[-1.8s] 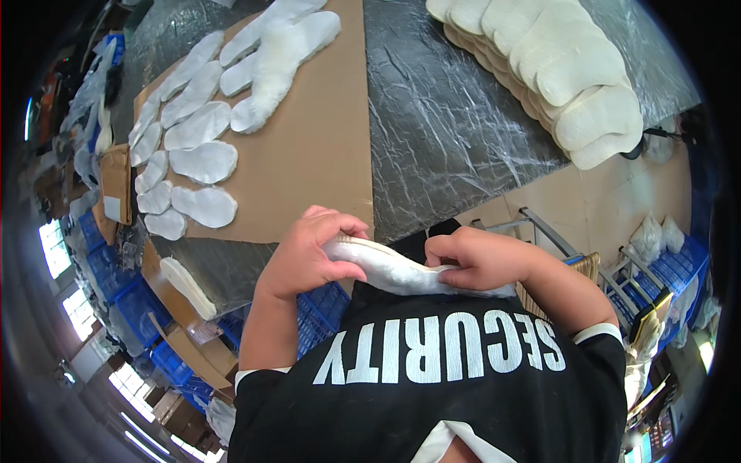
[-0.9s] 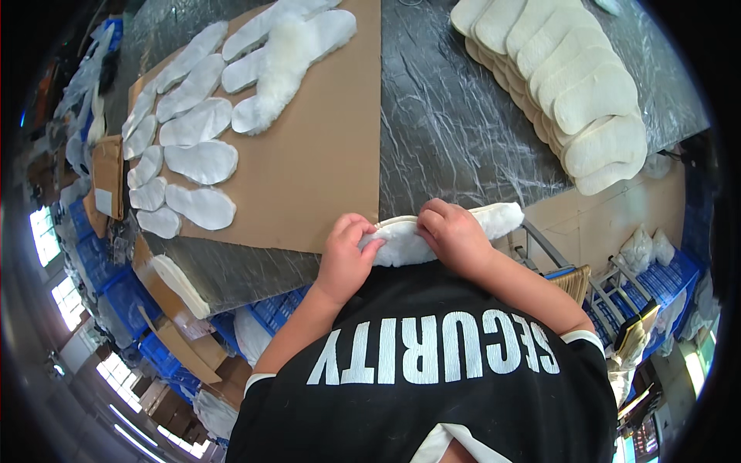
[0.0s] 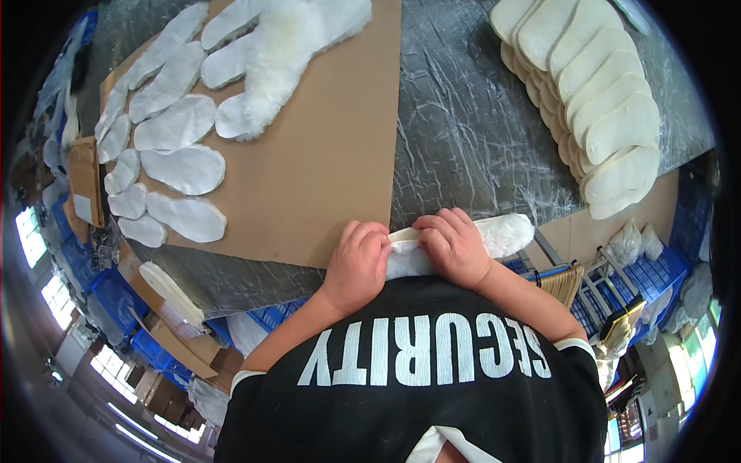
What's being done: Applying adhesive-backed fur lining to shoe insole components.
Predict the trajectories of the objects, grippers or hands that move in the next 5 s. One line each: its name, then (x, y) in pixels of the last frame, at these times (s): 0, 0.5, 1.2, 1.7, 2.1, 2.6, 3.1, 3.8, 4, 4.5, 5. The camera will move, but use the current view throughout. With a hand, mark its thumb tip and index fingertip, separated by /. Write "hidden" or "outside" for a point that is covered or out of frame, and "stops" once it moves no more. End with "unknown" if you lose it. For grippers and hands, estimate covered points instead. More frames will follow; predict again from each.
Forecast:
cream insole: (415, 233) (414, 232) (426, 246) (424, 241) (426, 230) (425, 227) (430, 227) (428, 235) (429, 238) (434, 247) (434, 242)
left hand: (385, 249)/(383, 245) (384, 246)/(382, 244) (381, 264)/(394, 250) (399, 261)/(401, 240) (393, 241)/(397, 221) (400, 244)/(404, 227) (396, 248)/(398, 237) (414, 253)/(409, 241) (413, 252)/(405, 247) (415, 263)/(413, 262) (415, 254)/(420, 243)
right hand: (423, 245)/(425, 239) (419, 239)/(424, 233) (430, 258)/(429, 232) (430, 256)/(436, 242) (425, 252)/(434, 245) (429, 238)/(437, 234) (434, 243)/(444, 232) (435, 242)/(443, 238) (437, 250)/(445, 238) (445, 249)/(453, 244) (444, 254)/(449, 252)

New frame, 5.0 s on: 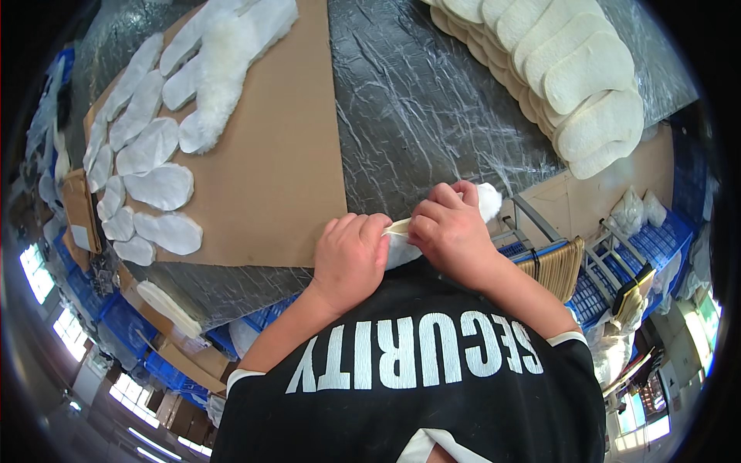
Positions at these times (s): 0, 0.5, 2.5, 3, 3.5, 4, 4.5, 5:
white fur lining: (408, 245) (408, 246) (422, 242) (424, 245) (423, 239) stops
cream insole: (402, 226) (401, 224) (418, 230) (424, 232) (423, 222) (420, 218) stops
left hand: (383, 241)/(385, 229) (389, 239)/(387, 213) (400, 248)/(403, 239) (413, 245)/(408, 240) (409, 240)/(404, 236) (408, 234)/(400, 231) (411, 228)/(405, 226) (413, 229)/(407, 227)
right hand: (414, 238)/(419, 235) (413, 229)/(421, 227) (433, 233)/(439, 229) (443, 236)/(442, 212) (470, 209)/(479, 199) (465, 217)/(469, 197) (462, 213)/(464, 204) (461, 212)/(463, 205)

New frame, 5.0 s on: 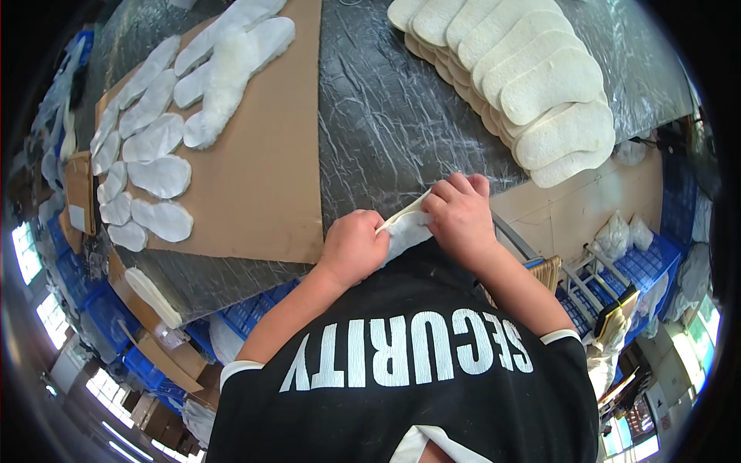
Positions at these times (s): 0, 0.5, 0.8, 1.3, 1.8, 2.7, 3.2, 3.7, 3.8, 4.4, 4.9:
white fur lining: (391, 241) (393, 238) (391, 237) (387, 228) (372, 224) (392, 220) (406, 225) (418, 228) (421, 227) (433, 229) (434, 227)
cream insole: (391, 219) (390, 214) (391, 208) (389, 194) (398, 170) (403, 181) (416, 203) (425, 206) (425, 206) (438, 205) (442, 203)
left hand: (383, 234)/(378, 233) (382, 227)/(377, 226) (383, 223)/(378, 224) (378, 215)/(371, 213) (404, 160)/(401, 156) (382, 208)/(372, 192) (402, 240)/(389, 226) (413, 233)/(408, 222) (417, 234)/(413, 224) (426, 233)/(421, 232) (425, 233)/(426, 226)
right hand: (427, 219)/(428, 212) (435, 212)/(434, 198) (444, 206)/(438, 200) (432, 200)/(431, 197) (412, 194)/(414, 192) (431, 209)/(438, 191) (442, 209)/(452, 186) (465, 219)/(470, 205) (466, 217)/(472, 204) (471, 211)/(476, 199) (474, 210)/(476, 198)

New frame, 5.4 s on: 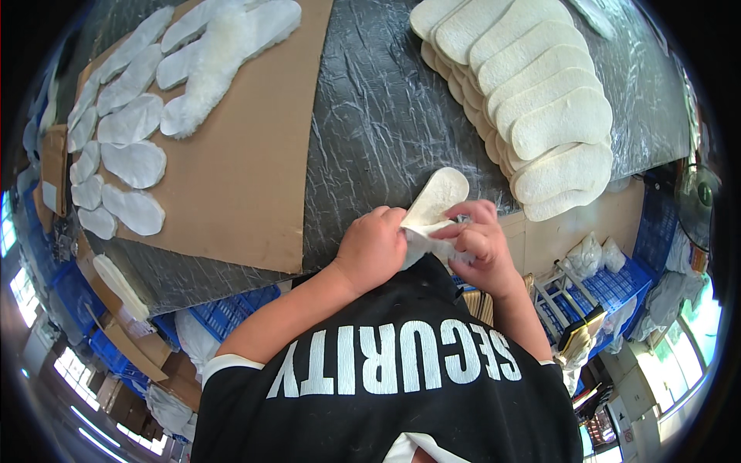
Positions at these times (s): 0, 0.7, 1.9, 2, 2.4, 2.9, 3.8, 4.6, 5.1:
white fur lining: (415, 248) (420, 247) (421, 247) (421, 247) (426, 247) (418, 242) (415, 244) (427, 242) (434, 250)
cream insole: (420, 215) (426, 217) (431, 212) (431, 212) (434, 209) (425, 206) (422, 215) (439, 220) (442, 237)
left hand: (400, 235)/(403, 220) (412, 241)/(411, 228) (418, 234)/(413, 227) (418, 235)/(414, 228) (423, 234)/(412, 231) (411, 227)/(405, 225) (403, 241)/(402, 235) (411, 242)/(419, 234) (416, 252)/(429, 237)
right hand: (450, 253)/(457, 248) (434, 229)/(441, 206) (448, 223)/(452, 212) (447, 222)/(452, 211) (443, 215)/(451, 208) (443, 231)/(454, 200) (462, 220)/(464, 216) (469, 219)/(473, 221) (454, 253)/(472, 243)

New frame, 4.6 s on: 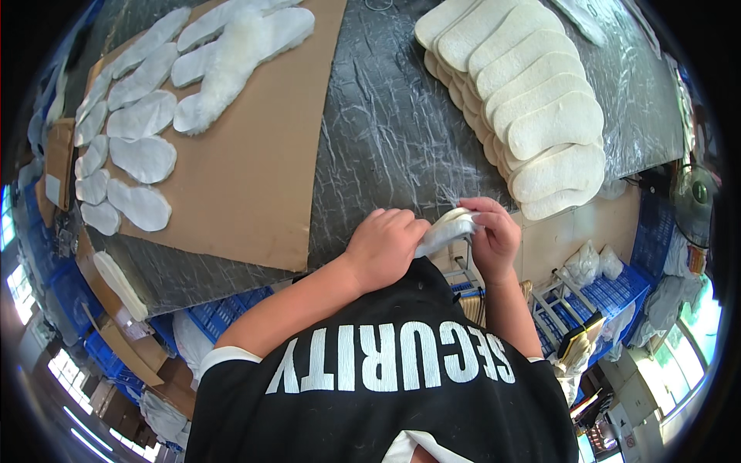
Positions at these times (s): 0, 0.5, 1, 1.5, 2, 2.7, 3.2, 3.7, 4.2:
white fur lining: (428, 242) (436, 247) (375, 273) (374, 239) (392, 264) (383, 283) (356, 284) (322, 272) (293, 273)
cream insole: (440, 221) (443, 235) (397, 246) (381, 225) (396, 254) (387, 275) (362, 282) (329, 266) (299, 260)
left hand: (413, 243)/(421, 235) (418, 251)/(431, 235) (363, 232)/(376, 208) (342, 215)/(351, 199) (347, 256)/(347, 226) (338, 259)/(340, 254) (324, 263)/(331, 256) (286, 256)/(286, 252) (275, 253)/(272, 254)
right hand: (469, 219)/(472, 220) (456, 250)/(472, 238) (423, 260)/(414, 244) (373, 271)/(369, 209) (377, 273)/(349, 220) (364, 241)/(335, 246) (340, 234)/(322, 245) (309, 225)/(298, 233) (286, 283)/(304, 257)

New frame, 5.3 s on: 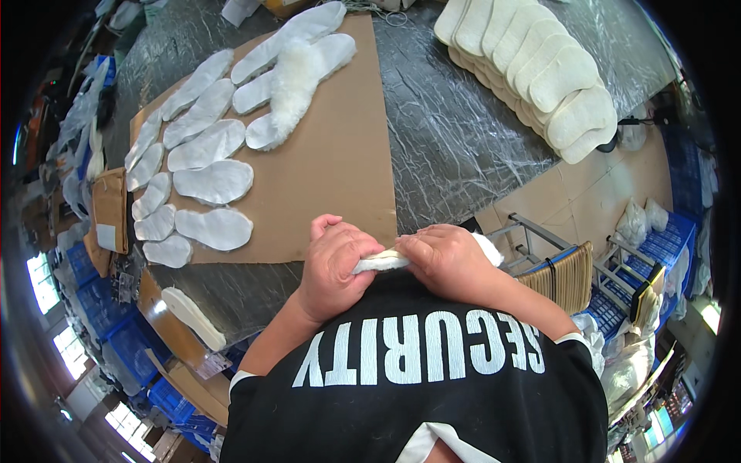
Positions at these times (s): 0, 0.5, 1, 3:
white fur lining: (401, 262) (412, 265) (446, 176) hidden
cream insole: (394, 252) (406, 244) (453, 175) hidden
cream insole: (564, 79) (564, 79) (564, 79) (603, 145)
left hand: (373, 265)/(377, 252) (385, 259)/(386, 237) (382, 183)/(378, 166) (489, 65)/(482, 70)
right hand: (408, 259)/(413, 256) (426, 252)/(422, 241) (428, 216)/(421, 184) (623, 156)/(631, 149)

